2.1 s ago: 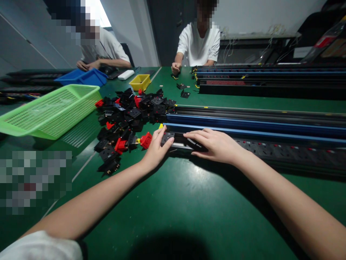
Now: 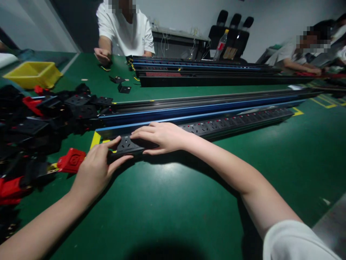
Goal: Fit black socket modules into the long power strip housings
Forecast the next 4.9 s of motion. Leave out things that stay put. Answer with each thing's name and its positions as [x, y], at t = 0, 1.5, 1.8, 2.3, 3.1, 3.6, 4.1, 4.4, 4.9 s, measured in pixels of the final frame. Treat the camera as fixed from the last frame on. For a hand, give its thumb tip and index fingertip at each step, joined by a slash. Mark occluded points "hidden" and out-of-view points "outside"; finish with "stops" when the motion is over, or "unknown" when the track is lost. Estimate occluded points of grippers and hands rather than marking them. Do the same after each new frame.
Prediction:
long black power strip housing: [208, 130] [215, 127] [213, 127] [214, 127] [217, 127] [218, 126] [216, 126] stops
red socket module: [71, 160] [72, 161] [75, 161] [85, 153] [99, 147] [97, 147] [96, 149] [100, 148] [100, 148]
left hand: [130, 157]/[119, 139] [86, 168]/[79, 142] [75, 170]/[78, 151] [85, 164]/[86, 143] [101, 155]/[99, 138] [98, 156]/[98, 137] [95, 158]/[98, 137] [100, 157]/[101, 137] [99, 161]/[100, 139]

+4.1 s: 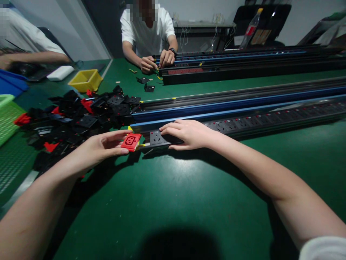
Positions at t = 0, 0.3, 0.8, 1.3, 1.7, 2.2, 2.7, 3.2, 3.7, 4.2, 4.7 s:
long black power strip housing: [246, 124] [245, 124] [244, 124] [245, 124] [243, 124] [239, 123] [228, 127] [204, 131] [206, 129] [208, 128] [216, 125]
red socket module: [131, 142] [134, 141] [134, 141] [137, 140] [143, 140] stops
left hand: [132, 149]/[132, 132] [135, 148]/[134, 132] [134, 151]/[133, 133] [139, 153]/[134, 135] [147, 152]/[140, 131] [148, 147]/[139, 131] [148, 147]/[139, 130] [148, 150]/[150, 136] [147, 151]/[148, 139] [147, 150]/[147, 139] [145, 153]/[148, 139]

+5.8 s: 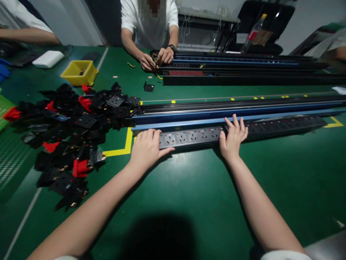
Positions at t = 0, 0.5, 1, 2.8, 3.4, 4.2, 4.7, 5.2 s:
long black power strip housing: [238, 132] [237, 129] [236, 128] [236, 128] [236, 128] [236, 128] [237, 127] [230, 115]
long blue power strip housing: [243, 116] [243, 116] [243, 116] [235, 118] [240, 158] [233, 149] stops
left hand: [173, 149]/[161, 133] [171, 140]/[159, 124] [181, 126]/[174, 128] [167, 133]/[170, 132] [171, 165]/[170, 163] [167, 162]/[164, 158] [158, 136]/[156, 123] [158, 129]/[155, 116]
right hand: [221, 133]/[227, 119] [220, 131]/[223, 117] [213, 140]/[211, 132] [287, 107]/[269, 115] [267, 158]/[258, 153] [255, 138]/[253, 130] [244, 131]/[236, 120] [237, 121]/[230, 102]

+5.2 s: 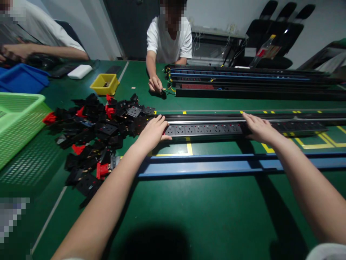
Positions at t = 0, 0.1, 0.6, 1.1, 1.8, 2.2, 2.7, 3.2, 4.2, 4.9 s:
long black power strip housing: [241, 130] [240, 130] [241, 128] [237, 125] [195, 123] stops
pile of black and red socket modules: [97, 136] [97, 136] [97, 136] [97, 136] [89, 121] [96, 126] [110, 130] [112, 134] [117, 141] [116, 142]
left hand: [171, 138]/[169, 126] [172, 139]/[170, 126] [173, 136]/[170, 123] [180, 131]/[175, 119] [154, 113]/[157, 111] [151, 121]/[151, 117] [136, 99]/[134, 90] [141, 107]/[138, 101] [117, 101]/[113, 94] [117, 112]/[115, 109]
right hand: [247, 134]/[240, 116] [244, 136]/[235, 120] [241, 134]/[234, 121] [244, 129]/[236, 118] [157, 96]/[156, 95] [151, 97]/[154, 101] [141, 105]/[142, 104] [138, 101]/[144, 103] [131, 104]/[139, 115] [131, 105]/[140, 115]

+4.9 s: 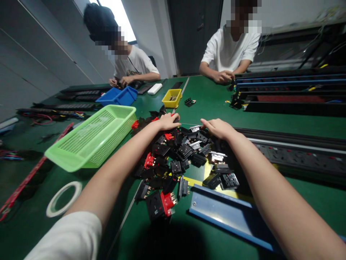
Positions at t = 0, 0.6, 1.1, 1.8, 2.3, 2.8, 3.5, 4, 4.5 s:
long blue power strip housing: [238, 218] [238, 218] [238, 218] [238, 218] outside outside outside outside outside
pile of black and red socket modules: [177, 156] [177, 156] [176, 157] [175, 158] [170, 166] stops
left hand: [181, 125]/[179, 121] [166, 110]/[164, 103] [159, 111]/[160, 108] [162, 115]/[158, 109] [226, 182]/[222, 177] [213, 188]/[208, 187] [231, 187]/[230, 186] [231, 188]/[231, 182] [235, 198]/[242, 186]
right hand: [200, 121]/[202, 130] [199, 122]/[203, 131] [199, 123]/[203, 132] [199, 124]/[205, 130] [260, 168]/[256, 160] [289, 246]/[294, 215] [336, 245]/[323, 220] outside outside

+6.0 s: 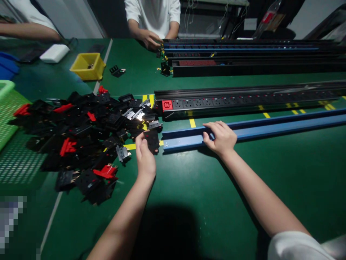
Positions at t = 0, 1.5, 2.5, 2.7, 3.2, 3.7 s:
long blue power strip housing: [257, 129] [238, 131] [235, 130] [235, 130] [235, 130] [238, 132]
black socket module: [152, 140] [147, 140] [153, 140] [153, 141] [159, 139] [162, 138]
left hand: [144, 138]/[148, 134] [148, 136]/[144, 130] [156, 138]/[149, 129] [160, 139]/[149, 128] [161, 139]/[153, 128] [162, 139]/[154, 129]
right hand: [206, 132]/[205, 126] [197, 134]/[195, 125] [197, 134]/[195, 125] [197, 134]/[195, 125] [197, 133]/[195, 125] [189, 140]/[188, 122]

